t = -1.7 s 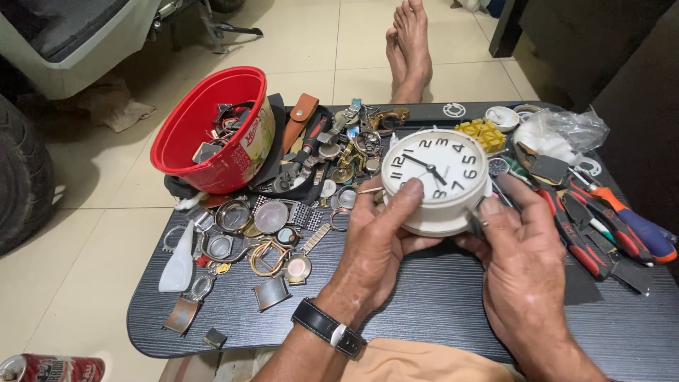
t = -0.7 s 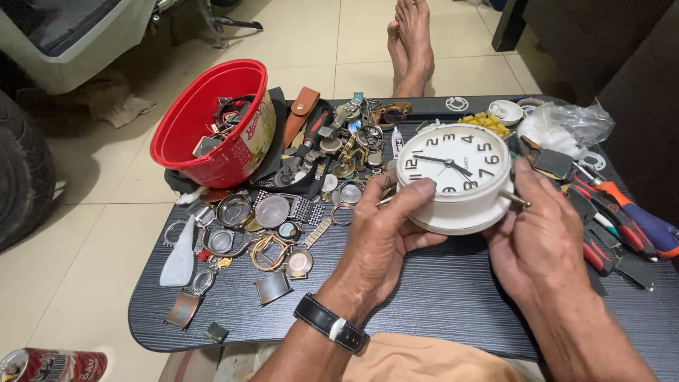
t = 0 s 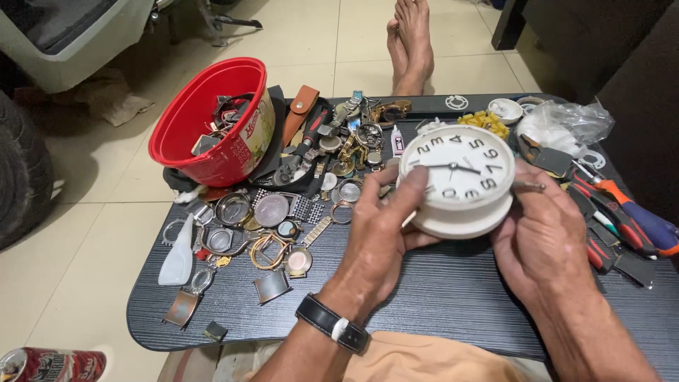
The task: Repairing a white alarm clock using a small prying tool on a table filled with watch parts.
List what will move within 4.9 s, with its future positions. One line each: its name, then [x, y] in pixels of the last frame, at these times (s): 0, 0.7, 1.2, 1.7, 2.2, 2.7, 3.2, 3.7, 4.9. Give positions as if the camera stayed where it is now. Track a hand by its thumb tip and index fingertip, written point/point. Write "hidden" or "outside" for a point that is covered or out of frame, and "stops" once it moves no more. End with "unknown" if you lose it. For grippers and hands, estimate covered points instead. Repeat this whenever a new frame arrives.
white alarm clock: [456, 178] [441, 178] [438, 176] [444, 176] [433, 169] [443, 175] [431, 171] [434, 173] [437, 170]
small dark sandpaper piece: hidden [499, 178] [486, 173] [504, 164] [486, 172] [500, 166] [487, 168] [487, 163] [486, 189]
left hand: [417, 179]/[408, 168] [405, 177]/[413, 157] [401, 175]/[416, 159] [425, 189]/[415, 161] [410, 178]/[404, 162] [423, 188]/[401, 162] [406, 179]/[404, 164] [405, 180]/[403, 165] [394, 170]/[402, 174]
right hand: [517, 177]/[505, 158] [508, 186]/[501, 176] [501, 179]/[486, 168] [521, 170]/[499, 162] [503, 171]/[497, 161] [512, 168]/[497, 160] [502, 163]/[484, 162] [500, 161]/[479, 161] [498, 183]/[494, 161]

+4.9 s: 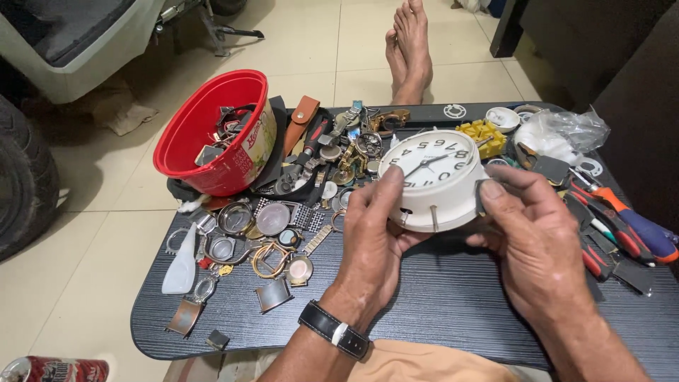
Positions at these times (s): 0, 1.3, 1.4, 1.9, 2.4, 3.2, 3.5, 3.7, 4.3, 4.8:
white alarm clock: [433, 179] [431, 176] [431, 176] [441, 183] [445, 186] [425, 179] [434, 177] [439, 176] [425, 179] [430, 180]
small dark sandpaper piece: [481, 197] [476, 157] hidden hidden hidden [449, 225] [481, 208] [489, 204] hidden hidden
left hand: [390, 179]/[399, 182] [408, 191]/[409, 163] [408, 192]/[406, 159] [421, 201]/[402, 157] [416, 203]/[416, 170] [397, 188]/[406, 170] [412, 194]/[396, 172] [404, 187]/[396, 174] [408, 194]/[401, 175] [413, 197]/[403, 177]
right hand: [492, 192]/[488, 170] [491, 157]/[466, 151] [491, 150]/[462, 151] [499, 148]/[464, 153] [516, 165]/[502, 168] [460, 217]/[478, 163] [489, 186]/[488, 168] [499, 182]/[500, 166] [478, 201]/[490, 191] [491, 172]/[489, 166]

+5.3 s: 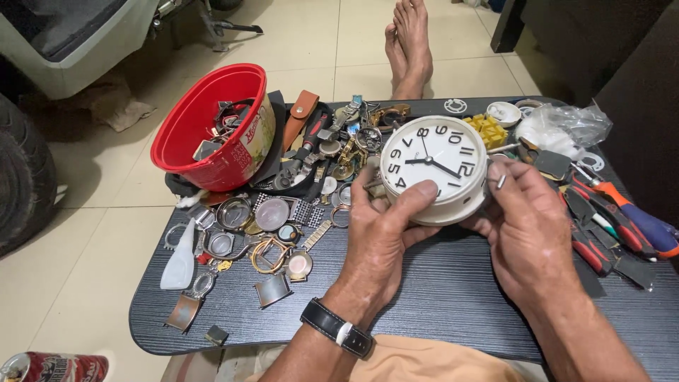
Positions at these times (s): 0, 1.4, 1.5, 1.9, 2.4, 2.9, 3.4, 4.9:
white alarm clock: [435, 170] [426, 167] [430, 167] [435, 171] [431, 172] [439, 175] [438, 176] [393, 185]
small dark sandpaper piece: hidden [471, 193] [480, 182] [481, 176] [482, 169] [495, 173] hidden [503, 197]
left hand: [423, 194]/[377, 165] [412, 188]/[400, 167] [401, 178]/[399, 172] [412, 184]/[411, 167] [401, 178]/[413, 175] [406, 183]/[416, 161] [412, 184]/[415, 168] [381, 193]/[327, 168]
right hand: [499, 171]/[484, 164] [488, 181]/[468, 164] [494, 170]/[473, 159] [502, 161]/[475, 158] [504, 162]/[474, 165] [514, 163]/[482, 164] [504, 173]/[477, 169] [479, 197]/[492, 189]

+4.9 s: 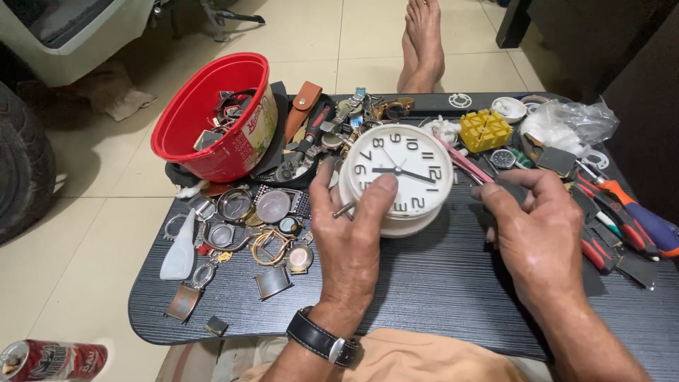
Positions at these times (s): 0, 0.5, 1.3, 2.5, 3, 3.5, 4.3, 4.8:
white alarm clock: [397, 178] [389, 172] [403, 190] [400, 190] [401, 190] [401, 190] [395, 185] [393, 183]
small dark sandpaper piece: [509, 193] [480, 208] stops
pink tweezers: [467, 166] [467, 166] [467, 166] [454, 155] [459, 140] [466, 149] [501, 174] [445, 218]
white cotton wad: [439, 129] [439, 129] [439, 129] [439, 129] [436, 117] [441, 121] [498, 116] [415, 186]
left hand: [385, 186]/[329, 160] [385, 189]/[350, 161] [399, 196]/[358, 161] [396, 192]/[354, 163] [395, 192]/[354, 163] [397, 189]/[350, 164] [392, 183]/[343, 162] [405, 184]/[340, 162]
right hand: [484, 193]/[498, 185] [488, 209]/[511, 175] [604, 164]/[611, 161] [459, 174]/[476, 157] [473, 153]/[482, 153] [481, 172]/[483, 170] [501, 183]/[486, 187] [452, 240]/[452, 232]

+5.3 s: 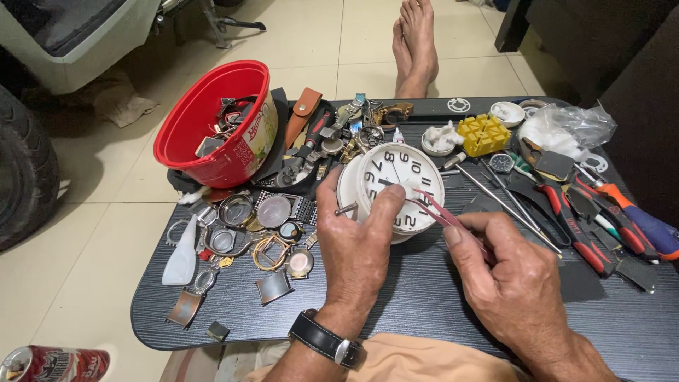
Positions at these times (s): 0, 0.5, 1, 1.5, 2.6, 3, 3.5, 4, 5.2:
pink tweezers: [450, 221] [442, 219] [447, 173] [425, 231] [405, 190] [423, 177] [451, 224] [443, 234] [467, 221]
white cotton wad: [414, 196] [413, 194] [418, 153] [389, 202] [376, 164] [397, 153] [421, 194] [414, 193] [439, 192]
left hand: [395, 194]/[347, 167] [399, 192]/[348, 165] [401, 190]/[347, 162] [353, 180]/[347, 166] [351, 180]/[349, 166] [351, 180]/[350, 167] [371, 181]/[347, 165] [398, 193]/[351, 165] [352, 181]/[347, 168]
right hand: [454, 239]/[456, 230] [452, 239]/[453, 234] [465, 190]/[470, 192] [433, 253]/[436, 248] [419, 210]/[424, 211] [442, 195]/[444, 202] [459, 250]/[462, 244] [446, 254]/[451, 244] [481, 244]/[486, 245]

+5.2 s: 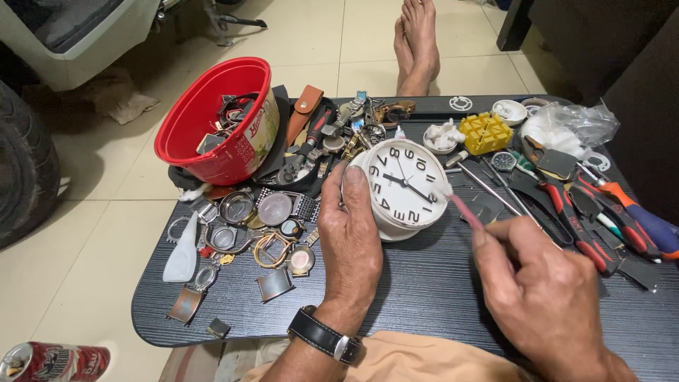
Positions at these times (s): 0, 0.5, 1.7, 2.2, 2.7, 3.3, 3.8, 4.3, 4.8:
pink tweezers: [470, 218] [420, 215] [461, 235] [435, 173] [432, 237] [413, 184] [465, 232] [476, 223] [473, 211]
white cotton wad: [441, 189] [385, 182] [431, 205] [408, 148] [400, 205] [382, 157] [435, 205] [448, 189] [450, 177]
left hand: [354, 177]/[348, 165] [354, 178]/[355, 163] [355, 177]/[348, 166] [356, 178]/[351, 166] [355, 178]/[353, 165] [356, 176]/[348, 165] [358, 177]/[352, 165] [323, 172]/[352, 168] [372, 184]/[355, 161]
right hand: [483, 242]/[488, 243] [429, 234]/[432, 236] [473, 257]/[478, 263] [448, 193]/[449, 198] [441, 259]/[444, 259] [427, 201]/[433, 215] [480, 257]/[485, 262] [486, 249]/[484, 253] [483, 236]/[484, 241]

